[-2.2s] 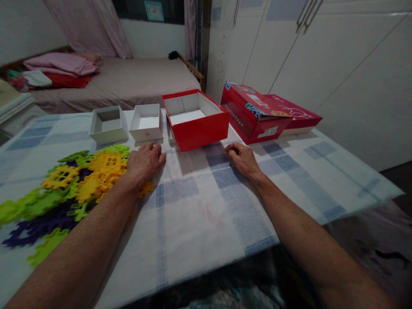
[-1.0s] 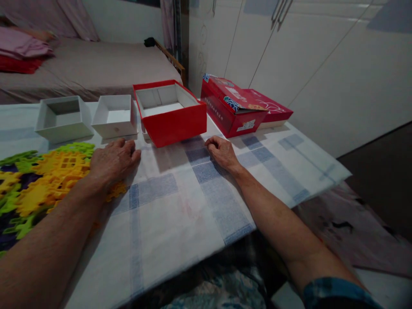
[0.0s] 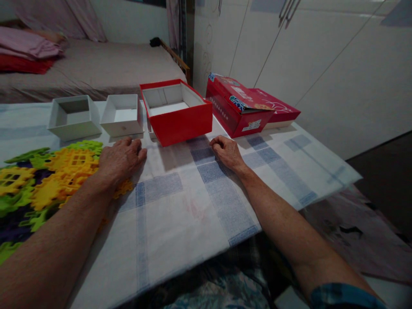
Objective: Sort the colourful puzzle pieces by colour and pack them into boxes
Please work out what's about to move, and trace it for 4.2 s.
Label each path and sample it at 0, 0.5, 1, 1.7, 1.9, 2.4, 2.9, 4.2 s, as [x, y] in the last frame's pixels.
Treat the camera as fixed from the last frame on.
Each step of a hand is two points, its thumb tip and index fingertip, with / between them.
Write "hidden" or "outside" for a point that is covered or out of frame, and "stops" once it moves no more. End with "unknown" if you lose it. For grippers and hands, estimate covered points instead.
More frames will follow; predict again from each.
left hand: [145, 149]/[140, 152] [145, 149]/[140, 152] [146, 149]/[142, 153] [145, 148]/[139, 152] [145, 149]/[139, 151] [146, 148]/[139, 151] [145, 149]/[139, 151] [138, 145]/[123, 134]

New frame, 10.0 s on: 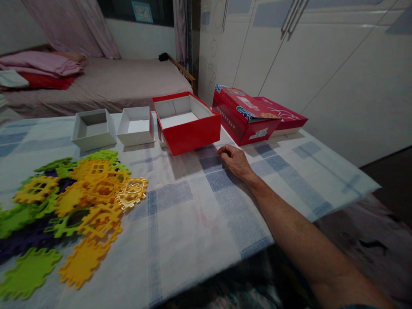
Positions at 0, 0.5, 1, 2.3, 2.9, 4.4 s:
right hand: [224, 155]/[217, 155] [224, 155]/[217, 155] [223, 154]/[218, 155] [220, 157]/[220, 158] [222, 156]/[216, 158] [245, 117]/[247, 110]

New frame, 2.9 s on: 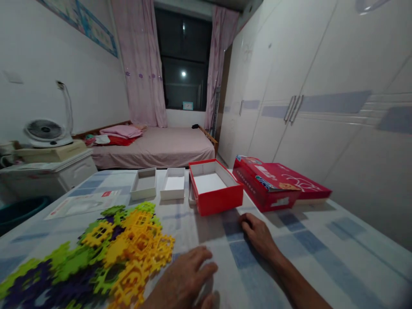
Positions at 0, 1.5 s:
left hand: [208, 290]/[217, 268] [215, 271]/[223, 268]
right hand: [246, 223]/[240, 224] [265, 186]/[266, 180]

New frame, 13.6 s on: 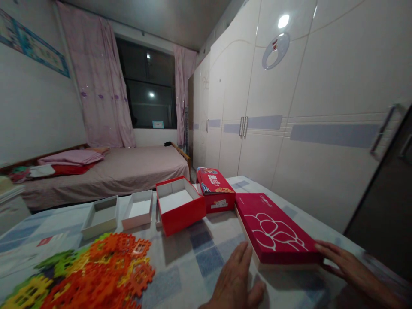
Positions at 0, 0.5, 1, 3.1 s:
magenta box lid with flower outline: [273, 227] [280, 239] [281, 202] [229, 181]
left hand: [254, 292]/[248, 249] [279, 305]/[252, 249] [261, 289]/[256, 251] unknown

